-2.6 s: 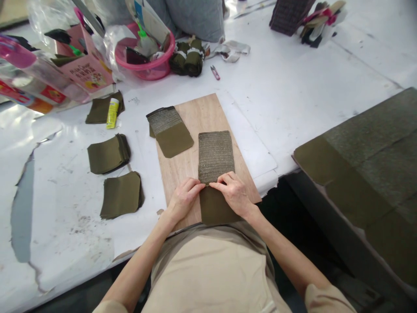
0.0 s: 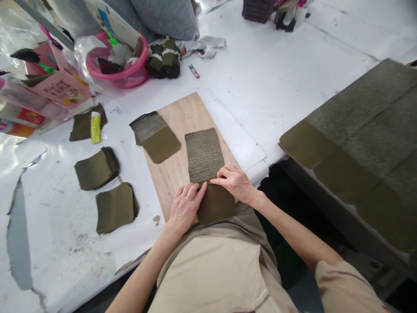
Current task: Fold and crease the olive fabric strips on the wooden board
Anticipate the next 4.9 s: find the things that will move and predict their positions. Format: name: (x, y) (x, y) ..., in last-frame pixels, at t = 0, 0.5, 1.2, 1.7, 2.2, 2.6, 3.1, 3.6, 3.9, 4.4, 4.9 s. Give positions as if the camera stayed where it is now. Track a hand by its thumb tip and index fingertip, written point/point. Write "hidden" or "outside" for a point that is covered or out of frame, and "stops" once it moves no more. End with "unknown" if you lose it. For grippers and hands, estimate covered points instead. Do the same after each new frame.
left hand: (198, 197)/(205, 184) (202, 197)/(210, 183) (205, 193)/(215, 181) (205, 193)/(218, 180) (207, 192)/(219, 180) (207, 194)/(219, 180) (209, 192)/(221, 179) (208, 191)/(220, 180) (200, 196)/(206, 187) (189, 197)/(189, 197) (187, 195)/(188, 197)
right hand: (216, 181)/(212, 182) (218, 181)/(214, 181) (225, 180)/(219, 179) (226, 178)/(222, 180) (230, 178)/(227, 175) (228, 178)/(224, 179) (234, 179)/(225, 177) (231, 182)/(223, 177) (235, 183)/(224, 178) (221, 181)/(220, 179) (219, 182)/(221, 185)

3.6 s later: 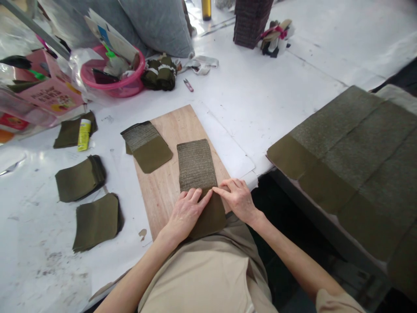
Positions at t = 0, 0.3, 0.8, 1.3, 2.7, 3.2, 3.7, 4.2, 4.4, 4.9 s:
plain olive fabric piece: (208, 214) (205, 214) (202, 214) (201, 214) (205, 212) (199, 212) (199, 212) (200, 211) (199, 212) (203, 211)
left hand: (198, 202)/(211, 191) (189, 207)/(196, 197) (177, 208)/(178, 209) (176, 207)/(176, 209) (77, 225)/(69, 224) (136, 210)/(140, 205) (186, 201)/(189, 198) (186, 197)/(186, 192) (186, 197)/(189, 191) (187, 197)/(185, 198)
right hand: (221, 192)/(213, 188) (225, 193)/(215, 189) (211, 192)/(210, 190) (209, 192)/(211, 195) (209, 194)/(213, 186) (205, 195)/(204, 196) (201, 196)/(199, 194) (195, 194)/(196, 195) (195, 195)/(194, 197) (206, 192)/(209, 187)

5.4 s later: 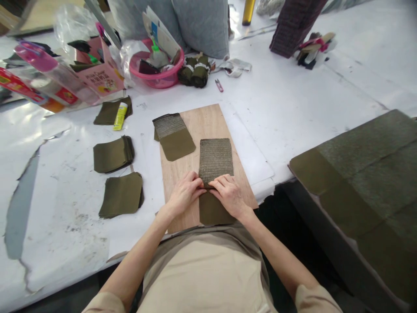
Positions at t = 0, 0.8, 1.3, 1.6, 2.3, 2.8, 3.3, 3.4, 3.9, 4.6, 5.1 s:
left hand: (205, 190)/(201, 189) (201, 187)/(202, 188) (199, 190)/(203, 188) (198, 191)/(204, 188) (196, 191)/(203, 188) (196, 191)/(203, 188) (195, 191)/(204, 187) (195, 191)/(203, 187) (192, 194)/(199, 188) (201, 196)/(208, 186) (201, 197)/(209, 185)
right hand: (211, 190)/(210, 186) (212, 188)/(210, 185) (213, 188)/(208, 186) (213, 188)/(207, 186) (213, 188)/(207, 187) (212, 189)/(207, 187) (212, 189)/(207, 187) (212, 189)/(208, 187) (211, 189)/(207, 187) (216, 187)/(211, 186) (220, 186)/(215, 185)

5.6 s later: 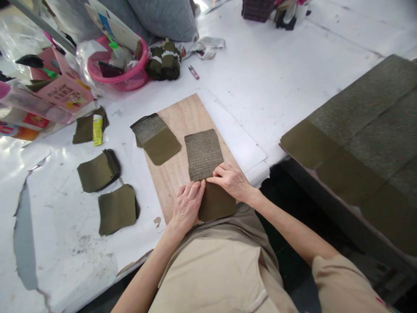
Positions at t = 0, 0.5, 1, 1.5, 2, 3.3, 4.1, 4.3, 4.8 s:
left hand: (199, 196)/(205, 182) (200, 196)/(207, 181) (201, 193)/(211, 179) (203, 191)/(214, 179) (207, 198)/(220, 177) (210, 192)/(219, 178) (211, 191)/(218, 179) (211, 191)/(217, 180) (200, 192)/(201, 188)
right hand: (213, 181)/(208, 180) (219, 179)/(215, 179) (220, 178)/(216, 179) (224, 176)/(219, 177) (226, 177)/(222, 177) (231, 178)/(222, 177) (231, 177)/(222, 175) (229, 180)/(219, 177) (221, 180)/(219, 177)

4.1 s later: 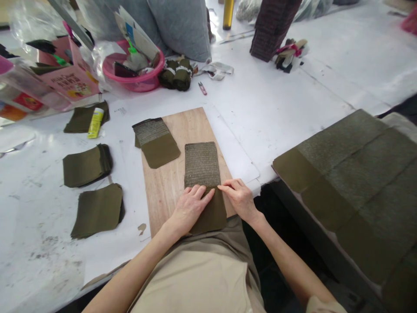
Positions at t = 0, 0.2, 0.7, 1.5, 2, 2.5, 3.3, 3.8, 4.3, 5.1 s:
plain olive fabric piece: (208, 211) (207, 211) (205, 212) (204, 212) (203, 215) (201, 218) (196, 220) (195, 233) (188, 238) (191, 234)
left hand: (204, 201)/(212, 190) (204, 201)/(211, 191) (193, 202)/(194, 197) (191, 201)/(186, 195) (196, 200)/(198, 196) (189, 204)/(192, 209) (183, 212)/(188, 214) (180, 218)/(181, 210) (187, 226)/(190, 223) (185, 224)/(188, 219)
right hand: (225, 190)/(217, 187) (222, 193)/(213, 188) (215, 192)/(214, 188) (211, 191)/(213, 192) (212, 196)/(213, 198) (219, 200)/(218, 200) (208, 207)/(209, 206) (203, 214)/(206, 213) (194, 226)/(193, 223) (196, 219)/(197, 220)

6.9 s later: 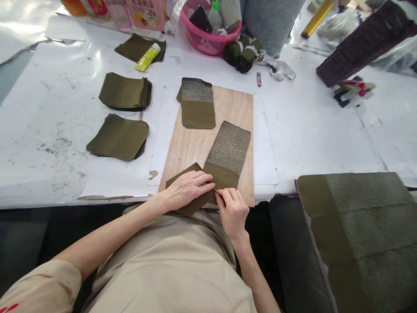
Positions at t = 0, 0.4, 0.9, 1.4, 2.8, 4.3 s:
plain olive fabric piece: (192, 190) (192, 189) (193, 189) (193, 189) (191, 189) (124, 135)
left hand: (207, 189)/(215, 186) (205, 191)/(215, 187) (204, 191)/(215, 187) (205, 191)/(215, 189) (203, 193)/(205, 192) (100, 126)/(105, 128)
right hand: (219, 194)/(217, 194) (219, 195)/(217, 195) (220, 196)/(217, 194) (221, 196)/(217, 194) (215, 190)/(218, 195) (144, 135)/(156, 131)

